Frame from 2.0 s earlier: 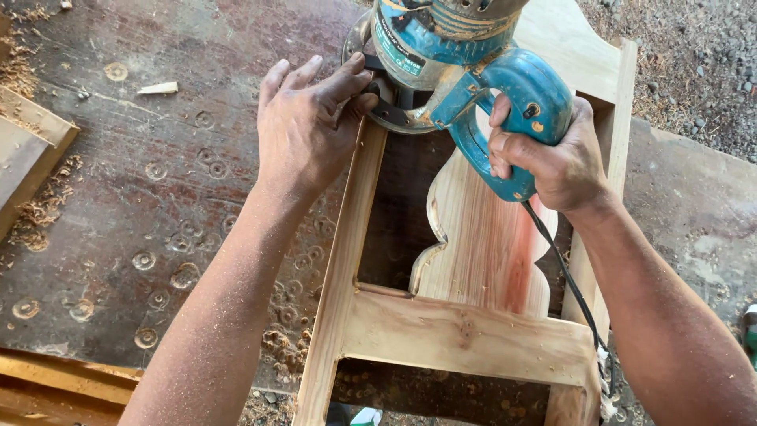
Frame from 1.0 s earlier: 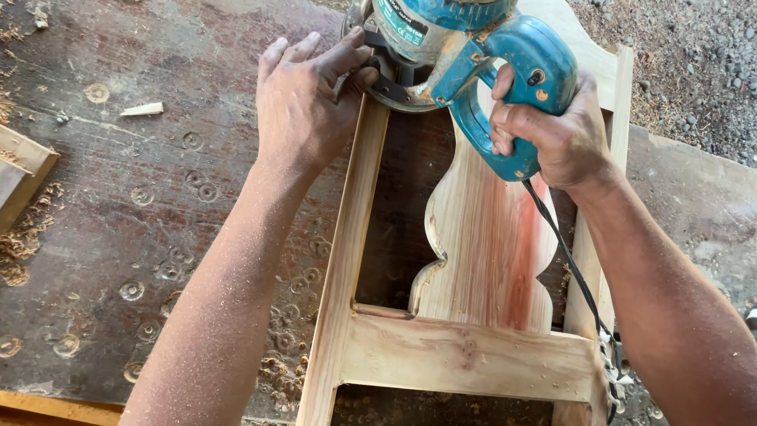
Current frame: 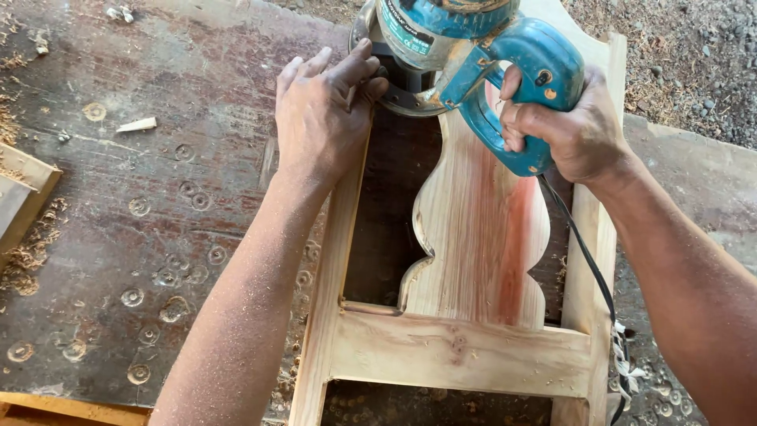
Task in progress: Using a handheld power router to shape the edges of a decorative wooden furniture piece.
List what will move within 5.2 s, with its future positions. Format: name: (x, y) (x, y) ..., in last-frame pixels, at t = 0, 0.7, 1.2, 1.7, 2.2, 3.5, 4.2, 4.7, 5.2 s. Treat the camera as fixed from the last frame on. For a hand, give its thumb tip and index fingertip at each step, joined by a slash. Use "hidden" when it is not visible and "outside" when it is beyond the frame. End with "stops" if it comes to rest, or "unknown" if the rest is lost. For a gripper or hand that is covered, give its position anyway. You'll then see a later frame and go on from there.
blue handheld power router: (467, 50) (477, 58) (474, 71) (467, 76) (460, 95) (456, 146) (438, 161) (436, 166) (428, 191)
left hand: (380, 81)/(371, 53) (395, 84)/(386, 54) (397, 81)/(388, 58) (389, 104)/(381, 88) (388, 133)/(378, 115) (360, 183)/(360, 165) (355, 219)/(347, 203) (356, 229)/(346, 210) (350, 236)/(344, 217)
right hand: (510, 111)/(509, 99) (522, 119)/(517, 107) (507, 133)/(501, 120) (518, 135)/(512, 115) (520, 156)/(520, 145) (500, 245)/(500, 225) (507, 240)/(503, 208) (505, 238)/(501, 208) (484, 293)/(472, 265)

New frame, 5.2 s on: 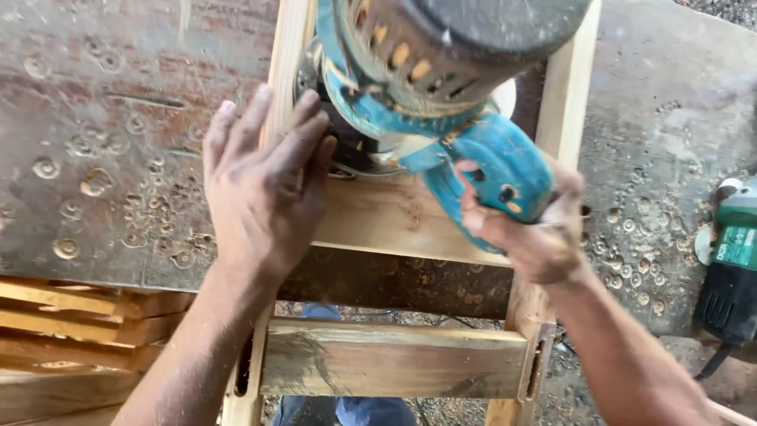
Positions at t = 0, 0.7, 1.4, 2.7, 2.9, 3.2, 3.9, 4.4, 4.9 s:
blue handheld power router: (426, 95) (669, 196) (627, 193) (623, 228) (626, 229) (625, 230) (618, 228) (614, 230) (607, 228)
left hand: (329, 149)/(321, 124) (462, 271)/(444, 205) (534, 197)/(520, 180) (521, 205)/(508, 199) (517, 209)/(512, 201) (516, 208)/(510, 202) (520, 202)/(512, 195) (512, 200)/(513, 190) (502, 198)/(505, 189)
right hand: (479, 218)/(468, 186) (637, 312)/(659, 275) (642, 262)/(643, 249) (622, 296)/(631, 266) (616, 294)/(626, 275) (615, 300)/(627, 273) (607, 318)/(611, 281) (604, 322)/(611, 281) (590, 319)/(604, 283)

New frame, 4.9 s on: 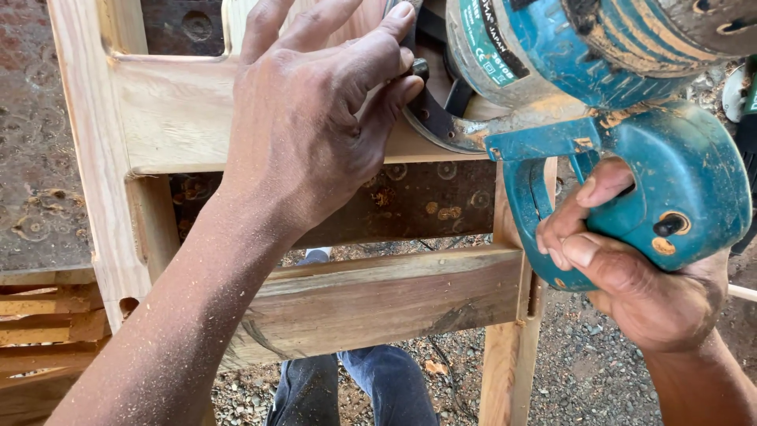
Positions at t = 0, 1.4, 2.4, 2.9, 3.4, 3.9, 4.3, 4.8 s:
blue handheld power router: (591, 90) (590, 42) (609, 38) (576, 49) (564, 39) (550, 11) outside outside
left hand: (401, 79)/(401, 60) (418, 69)/(399, 61) (397, 57)/(400, 40) (369, 47)/(365, 31) (362, 46)/(360, 21) (367, 29)/(364, 7) (363, 15)/(351, 19) outside
right hand: (581, 250)/(598, 190) (649, 182)/(651, 130) (628, 167)/(642, 107) (564, 198)/(578, 137) (571, 169)/(593, 82) (578, 142)/(597, 91) (588, 122)/(600, 69) (597, 100)/(599, 51)

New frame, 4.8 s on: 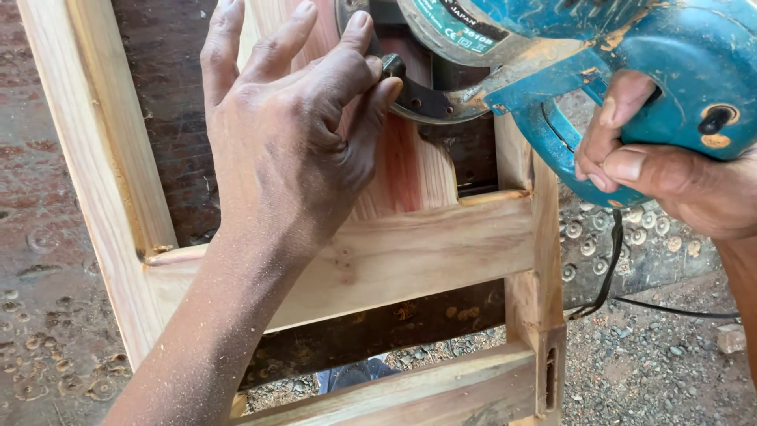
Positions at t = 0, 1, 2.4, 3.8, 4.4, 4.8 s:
blue handheld power router: (562, 47) outside outside outside outside outside
left hand: (378, 86)/(366, 91) outside outside outside outside outside
right hand: (622, 159)/(620, 115) (594, 66)/(590, 3) outside outside outside outside

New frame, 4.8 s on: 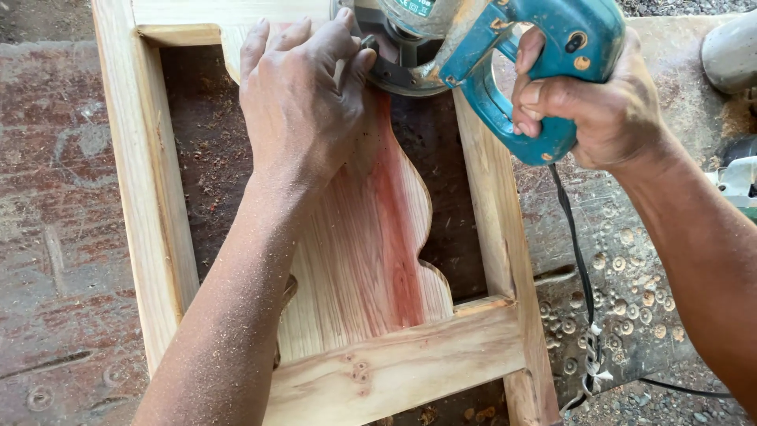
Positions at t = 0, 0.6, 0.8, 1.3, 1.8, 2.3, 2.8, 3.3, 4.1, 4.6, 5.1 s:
blue handheld power router: (479, 35) (469, 32) (481, 29) (514, 24) (524, 28) (520, 34) (523, 76) (538, 125) (556, 185) (568, 232) (585, 275)
left hand: (367, 49)/(353, 18) (356, 39)/(347, 28) (370, 39)/(358, 37) (405, 38)/(395, 44) (416, 40)/(406, 37) (411, 35)/(406, 9) (415, 83)/(403, 60) (421, 134)/(411, 122) (432, 196)/(422, 170) (444, 238)/(433, 199) (457, 280)/(446, 242)
right hand: (529, 93)/(528, 73) (505, 88)/(507, 76) (521, 88)/(518, 63) (565, 83)/(560, 66) (571, 82)/(564, 68) (558, 95)/(559, 80) (562, 146)/(560, 136) (574, 195)/(572, 175) (588, 259)/(586, 237) (606, 305)/(606, 283) (622, 351)/(615, 339)

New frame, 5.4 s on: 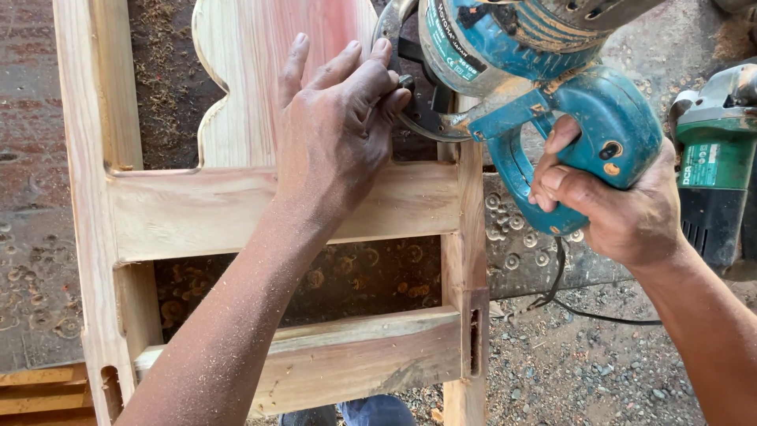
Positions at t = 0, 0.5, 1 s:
blue handheld power router: (530, 76) (535, 109) (537, 153)
left hand: (402, 89)/(392, 40) (404, 124)/(398, 92) (408, 170)/(400, 134)
right hand: (553, 174)/(554, 152) (559, 207)/(561, 179) (562, 252)/(566, 221)

